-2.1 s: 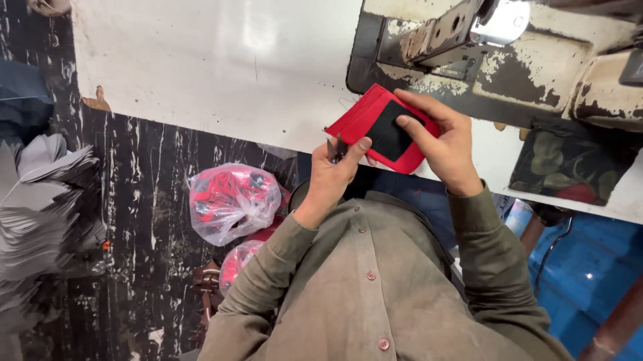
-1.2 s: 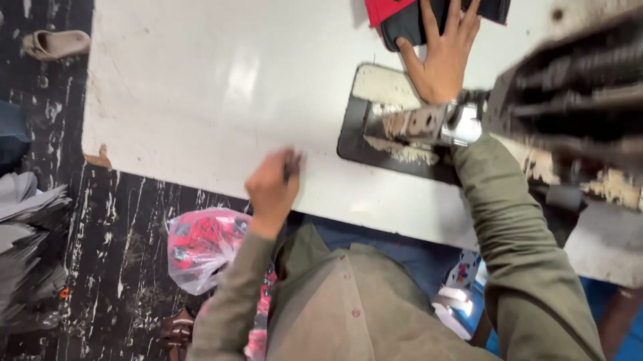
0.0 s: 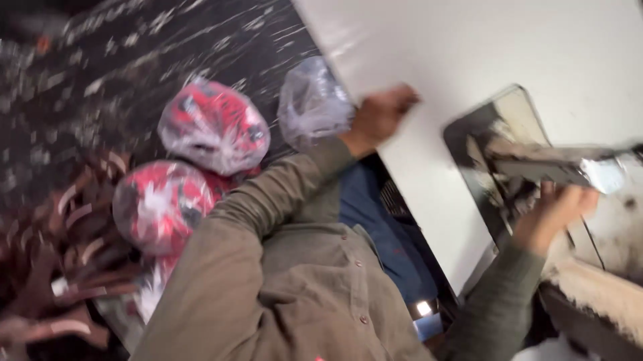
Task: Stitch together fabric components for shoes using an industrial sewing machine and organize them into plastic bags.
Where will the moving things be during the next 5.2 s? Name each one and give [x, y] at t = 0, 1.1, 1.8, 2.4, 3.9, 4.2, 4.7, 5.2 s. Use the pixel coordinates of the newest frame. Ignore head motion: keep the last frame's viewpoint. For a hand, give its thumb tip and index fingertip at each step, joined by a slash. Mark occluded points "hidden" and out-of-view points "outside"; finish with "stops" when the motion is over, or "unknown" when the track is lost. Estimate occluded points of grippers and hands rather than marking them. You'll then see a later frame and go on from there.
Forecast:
purple thread snips: [408, 99] [536, 248] [494, 215] [470, 189] stops
clear plastic bag of red fabric pieces: [214, 126] [278, 99] [306, 100] [310, 109] [286, 100] [296, 109] [298, 114] [300, 115]
left hand: [417, 110]/[415, 105] [306, 147]/[294, 138] [347, 146]/[338, 139] [324, 152]/[326, 147] [319, 145]/[319, 136] [322, 151]/[322, 143] [330, 164]/[322, 144] [338, 168]/[325, 145]
right hand: [584, 165]/[591, 151] [545, 243]/[569, 230] [494, 213]/[517, 207] [336, 149]/[341, 139] [326, 141]/[336, 136] [329, 148]/[333, 142] [322, 153]/[325, 143] [329, 147]/[330, 147]

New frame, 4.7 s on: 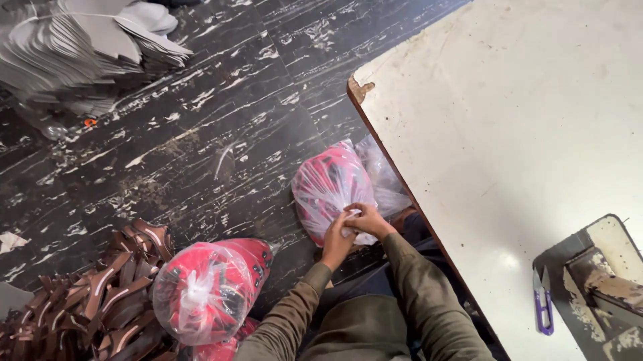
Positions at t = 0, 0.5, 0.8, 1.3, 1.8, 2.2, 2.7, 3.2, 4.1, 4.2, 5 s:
clear plastic bag of red fabric pieces: [334, 193] [337, 195] [339, 197] [350, 182] [348, 185] [348, 174] [351, 191] [352, 193] [352, 202] [350, 206] [340, 187]
large stack of red and black fabric pieces: hidden hidden hidden hidden hidden hidden hidden hidden [346, 211] [346, 211] [321, 217]
left hand: [355, 233]/[346, 212] [364, 238]/[350, 213] [357, 230]/[342, 216] [359, 224]/[358, 218] [317, 241]/[317, 239] [348, 212]/[337, 192] [319, 270]/[323, 254] [341, 181]/[345, 175] [359, 266]/[363, 265] [356, 241]/[357, 236] [334, 222]/[333, 203]
right hand: [345, 220]/[346, 208] [353, 215]/[352, 212] [367, 208]/[364, 197] [367, 207]/[382, 208] [395, 181]/[389, 186] [370, 187]/[369, 192] [392, 173]/[400, 157] [371, 195]/[381, 177] [414, 203]/[410, 200] [414, 207]/[409, 203] [407, 216]/[407, 213]

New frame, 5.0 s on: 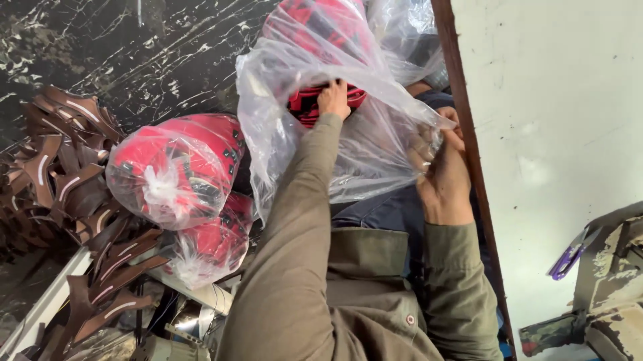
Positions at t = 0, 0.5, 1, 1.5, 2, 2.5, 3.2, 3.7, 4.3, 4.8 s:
clear plastic bag of red fabric pieces: [327, 95] [366, 201] [339, 277] [371, 220] [373, 218] [372, 228] [452, 256] hidden hidden [316, 108]
large stack of red and black fabric pieces: [323, 102] [311, 139] [580, 266] outside outside outside [613, 160] [581, 145] [592, 124] [560, 166]
left hand: [343, 105]/[342, 80] [300, 163]/[281, 94] outside/[604, 98] outside outside [632, 356]/outside [532, 270]/[615, 283] [557, 265]/outside [598, 255]/outside [269, 165]/[258, 189]
right hand: [439, 123]/[440, 119] [386, 146]/[411, 118] [400, 144]/[411, 122] [380, 126]/[380, 108] [370, 122]/[383, 97] [370, 128]/[385, 99] [396, 168]/[399, 147] [564, 284]/[617, 286] [560, 275]/[597, 277] [394, 257]/[399, 243]

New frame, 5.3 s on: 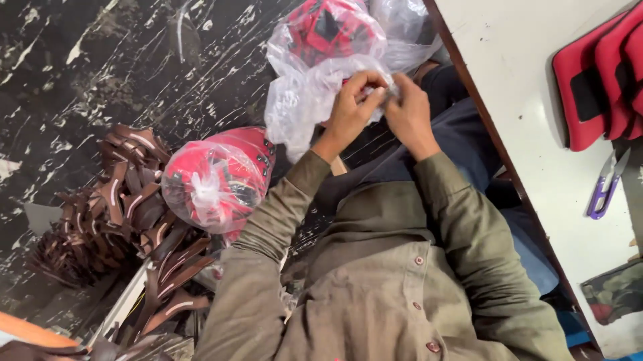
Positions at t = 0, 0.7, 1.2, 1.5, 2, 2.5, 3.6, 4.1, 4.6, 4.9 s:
purple thread snips: [606, 188] [606, 188] [606, 188] [606, 188] [606, 188] outside outside outside outside outside
clear plastic bag of red fabric pieces: [323, 65] [303, 65] [327, 41] [311, 46] outside stops
small stack of red and black fabric pieces: hidden [322, 98] [321, 93] [321, 91] [334, 99] outside outside outside stops
left hand: [381, 91]/[383, 87] [331, 104]/[332, 96] [344, 92]/[343, 89] [339, 97]/[337, 86] [302, 140]/[304, 70] outside outside outside outside outside
right hand: [382, 101]/[380, 86] [405, 88]/[393, 72] [419, 96]/[409, 76] [412, 95]/[401, 76] [470, 131]/[473, 106] [626, 196]/[639, 187] outside outside outside outside

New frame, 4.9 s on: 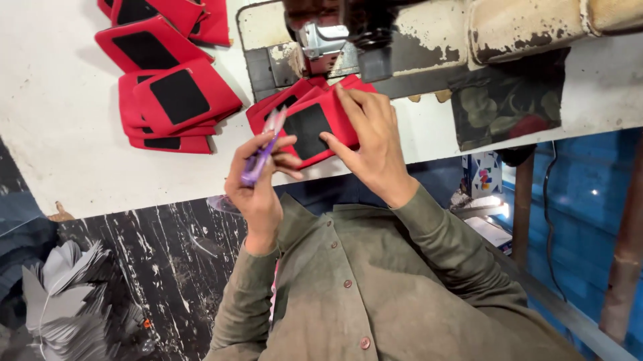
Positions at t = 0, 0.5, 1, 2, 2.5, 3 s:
purple thread snips: [263, 150] [278, 135] [294, 187] [284, 43] [310, 159] [288, 84]
red fabric piece with black patch: [314, 127] [317, 138] [321, 124] outside [272, 95] [270, 39]
left hand: [265, 155]/[267, 134] [287, 142]/[258, 113] [306, 180]/[283, 149] [300, 42]/[301, 18] [307, 154]/[311, 126] [304, 62]/[303, 36]
right hand: [324, 139]/[340, 86] [320, 143]/[330, 111] [339, 116]/[352, 102] [333, 74]/[342, 50] [364, 85]/[365, 98] [387, 92]/[378, 96]

